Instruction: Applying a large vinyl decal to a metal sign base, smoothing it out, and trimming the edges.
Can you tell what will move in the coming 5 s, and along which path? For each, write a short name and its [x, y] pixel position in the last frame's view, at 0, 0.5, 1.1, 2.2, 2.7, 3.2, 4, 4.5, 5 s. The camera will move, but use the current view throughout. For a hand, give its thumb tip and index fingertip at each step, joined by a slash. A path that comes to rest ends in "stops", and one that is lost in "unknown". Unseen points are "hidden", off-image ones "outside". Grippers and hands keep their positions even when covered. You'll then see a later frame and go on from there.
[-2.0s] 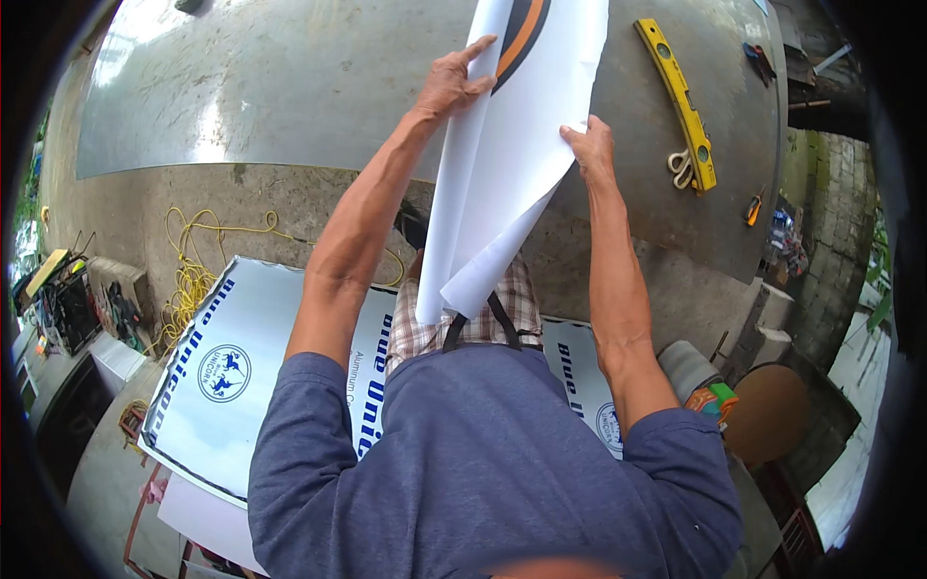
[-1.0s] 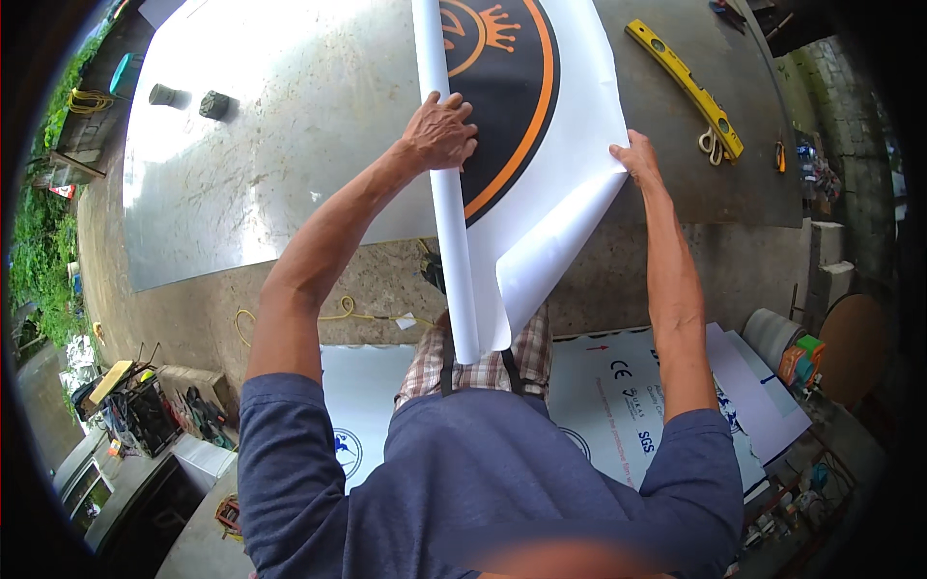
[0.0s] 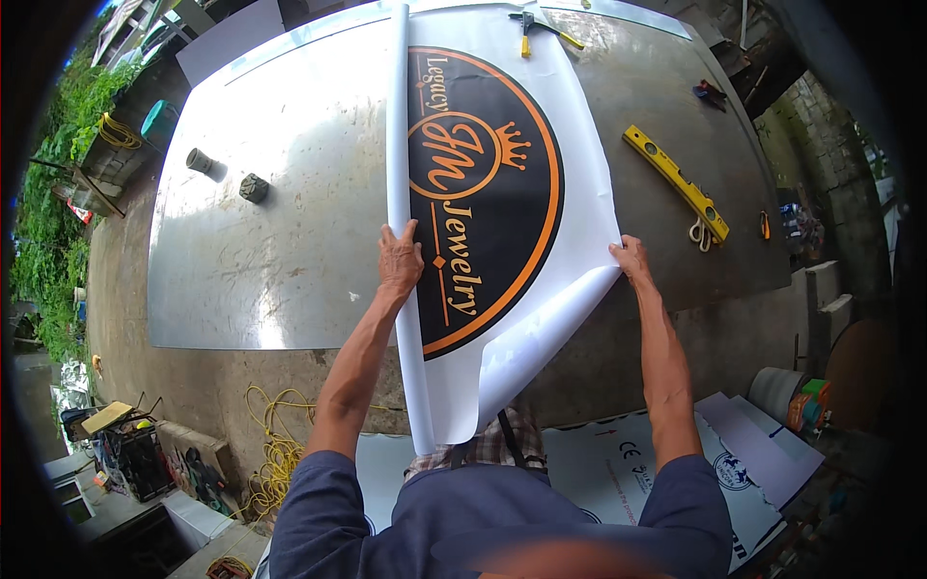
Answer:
large printed vinyl decal: [490, 181] [488, 164] [478, 165] [450, 180] [430, 177] [410, 176] [393, 177] [377, 189] [357, 164]
left hand: [415, 248]/[415, 221] [406, 219]/[407, 192] [415, 204]/[413, 179] [372, 209]/[372, 194] [338, 215]/[343, 208] [316, 204]/[321, 198] [289, 203]/[290, 191] [293, 198]/[289, 194] [302, 201]/[299, 182]
right hand: [610, 246]/[616, 249] [604, 226]/[610, 231] [598, 212]/[570, 196] [541, 279]/[571, 241] unknown

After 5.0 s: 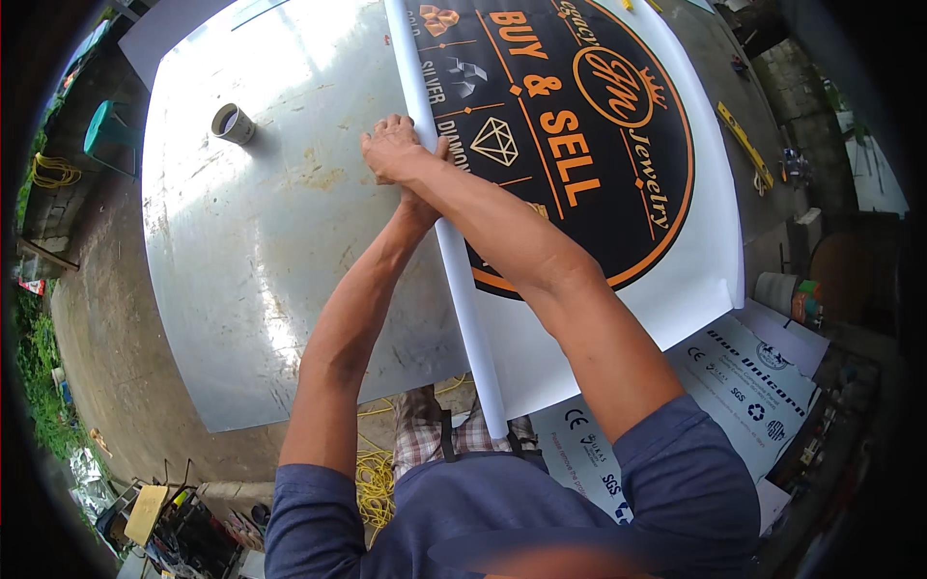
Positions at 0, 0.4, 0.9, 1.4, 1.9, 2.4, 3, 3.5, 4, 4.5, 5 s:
large printed vinyl decal: [558, 130] [584, 137] [576, 136] [573, 120] [577, 118] [577, 133] [575, 126] [580, 141] [569, 130] [538, 138] [537, 128]
taped bundle of metal rods: [417, 149] [418, 149] [523, 190] [558, 211] [553, 206] [555, 209] [560, 211] [552, 223] [701, 262] [757, 222] hidden
left hand: [465, 169]/[457, 145] [493, 178]/[478, 147] [480, 170]/[476, 158] [483, 168]/[455, 167] [501, 151]/[471, 158] [478, 172]/[460, 178] [477, 198]/[457, 148] [469, 193]/[433, 152] [463, 185]/[428, 147] [441, 189]/[412, 156] [449, 189]/[423, 170]
right hand: [393, 165]/[391, 138] [415, 157]/[413, 141] [547, 169]/[500, 161] [579, 199]/[543, 182] [569, 190]/[532, 182] [574, 192]/[535, 186] [577, 192]/[537, 188] [563, 199]/[534, 197] [712, 246]/[699, 239] [753, 218]/[764, 215] [731, 167]/[734, 170]

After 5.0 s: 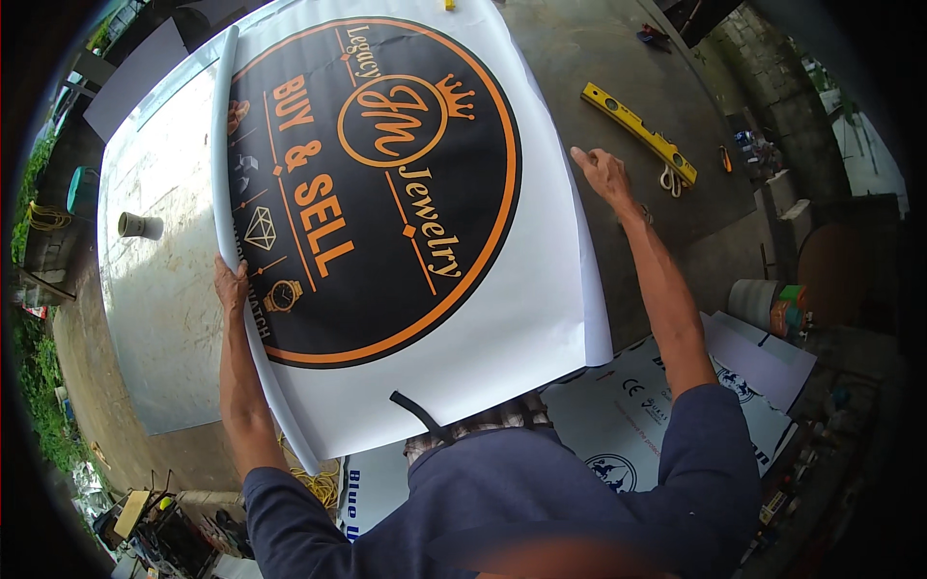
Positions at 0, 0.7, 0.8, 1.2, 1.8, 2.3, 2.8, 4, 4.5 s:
large printed vinyl decal: [326, 174] [334, 177] [335, 175] [308, 185] [313, 180] [306, 176] [303, 177] [293, 186] [284, 189]
left hand: [241, 262]/[221, 251] [243, 263]/[225, 249] [245, 262]/[227, 247] [247, 263]/[226, 251] [245, 219]/[253, 184] [207, 221]/[210, 209] [189, 233]/[194, 221] [188, 246]/[179, 234] [186, 251]/[180, 250]
right hand: [571, 153]/[591, 155] [567, 121]/[572, 116] [571, 120]/[576, 116] [414, 172]/[411, 143] [349, 228]/[340, 199] unknown

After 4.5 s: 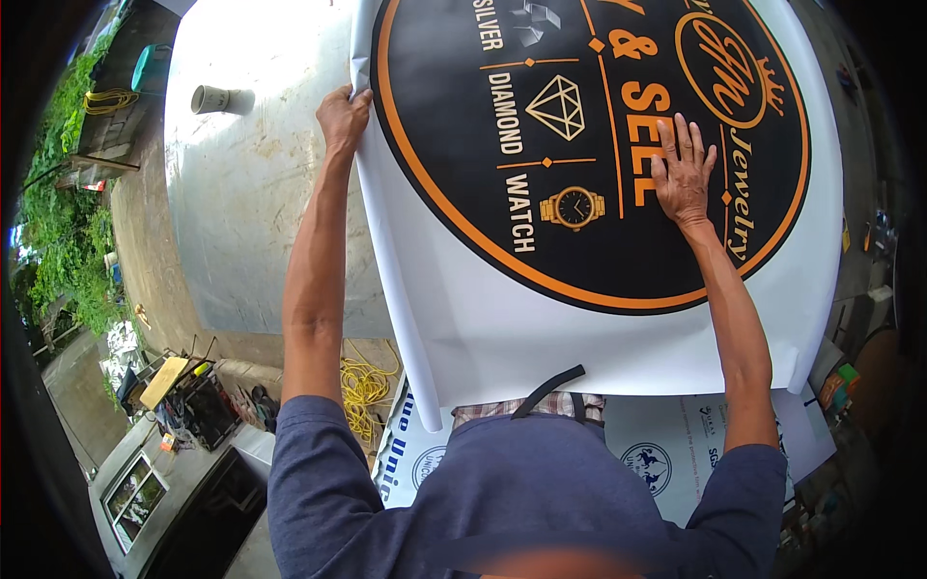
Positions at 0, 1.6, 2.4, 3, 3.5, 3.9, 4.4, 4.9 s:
large printed vinyl decal: [601, 72] [618, 73] [551, 85] [535, 105] [509, 71] [560, 63] [527, 54] [485, 35]
taped bundle of metal rods: hidden [796, 266] [529, 324] [437, 234] [438, 236] [425, 234] stops
left hand: [376, 93]/[359, 91] [373, 78]/[364, 73] [388, 67]/[381, 68] [398, 70]/[393, 72] [406, 80]/[382, 58] [423, 26]/[428, 20] [379, 34]/[385, 21] [336, 45]/[356, 28]
right hand: [661, 159]/[664, 123] [787, 278]/[811, 255] [547, 329]/[557, 281] [429, 248]/[455, 204] [439, 253]/[466, 207] [443, 250]/[452, 218] [376, 144]/[400, 134] [352, 164]/[364, 138]

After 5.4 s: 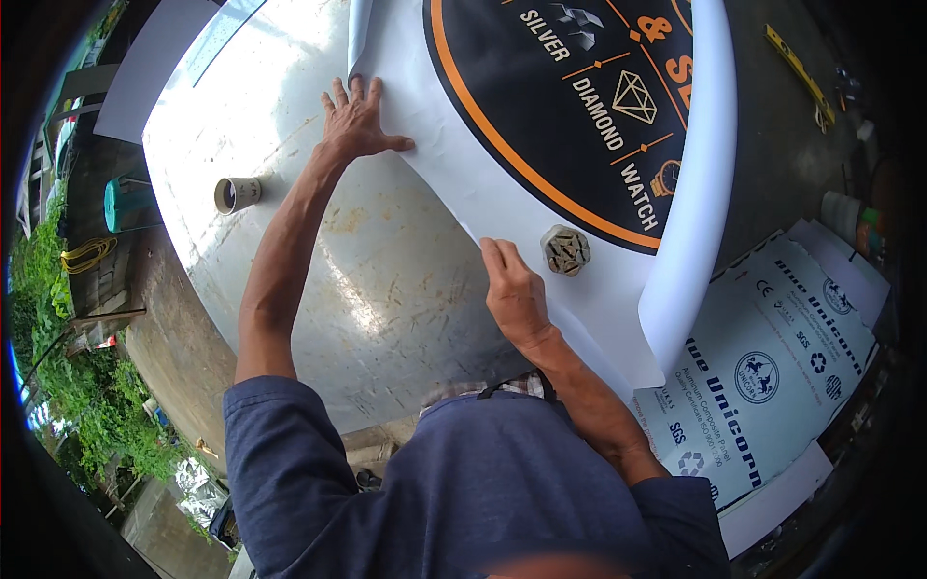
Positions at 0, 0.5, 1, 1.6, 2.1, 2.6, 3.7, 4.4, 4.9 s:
large printed vinyl decal: [605, 58] [581, 28] [564, 43] [564, 43] [605, 57] [643, 65] [708, 116] [797, 104] [786, 98]
taped bundle of metal rods: [565, 250] [559, 249] [466, 145] [392, 99] stops
left hand: [406, 146]/[377, 81] [409, 163]/[378, 86] [417, 158]/[376, 85] [382, 159]/[353, 132] [481, 303]/[479, 285] [654, 325]/[653, 299] [718, 283]/[697, 285] [769, 225]/[750, 213] [796, 215]/[776, 188]
right hand: [495, 275]/[490, 245] [547, 261]/[569, 228] [468, 154]/[474, 122] [457, 142]/[468, 117] [659, 271]/[666, 253] [674, 286]/[679, 268] [747, 290]/[751, 263] [812, 121]/[818, 103] [809, 115]/[812, 100]

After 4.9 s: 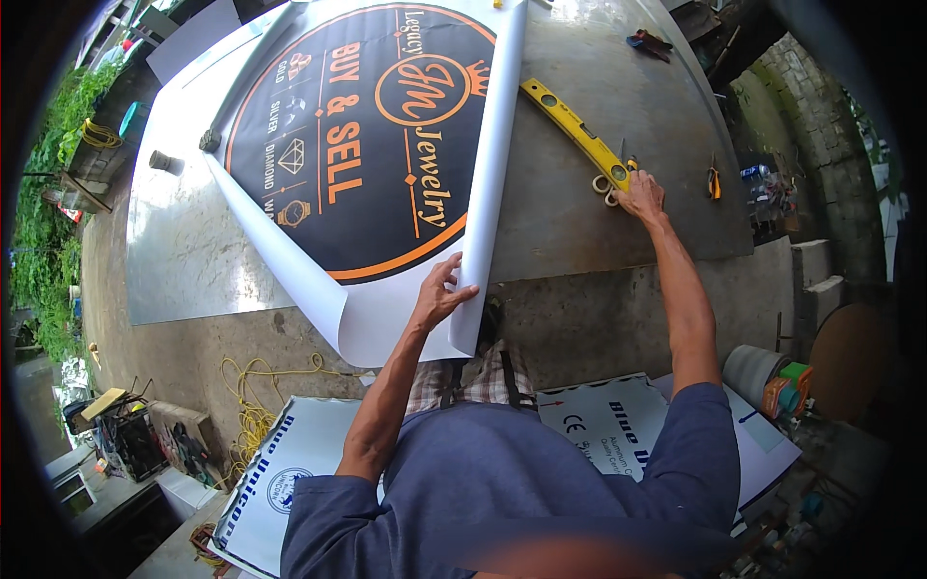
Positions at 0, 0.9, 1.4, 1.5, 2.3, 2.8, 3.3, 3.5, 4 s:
large printed vinyl decal: [333, 119] [327, 124] [331, 120] [335, 117] [264, 160] [272, 147] [225, 182] [253, 159] [248, 165]
yellow spirit level: [579, 132] [524, 135] [564, 119] [568, 118] [383, 144] [250, 221] [243, 225] [229, 222] [206, 237]
left hand: [477, 286]/[461, 252] [560, 320]/[585, 286] [529, 263]/[536, 253] [452, 245]/[452, 238] [281, 344]/[261, 328] [275, 364]/[291, 351] [248, 352]/[244, 350] [261, 363]/[268, 356] [256, 359]/[267, 356]
right hand: [617, 192]/[632, 175] [520, 183]/[529, 194] [560, 177]/[588, 173] [567, 177]/[594, 173] [403, 196]/[423, 200] [268, 271]/[290, 252] [260, 282]/[269, 234] [241, 280]/[251, 233] [229, 275]/[225, 235]

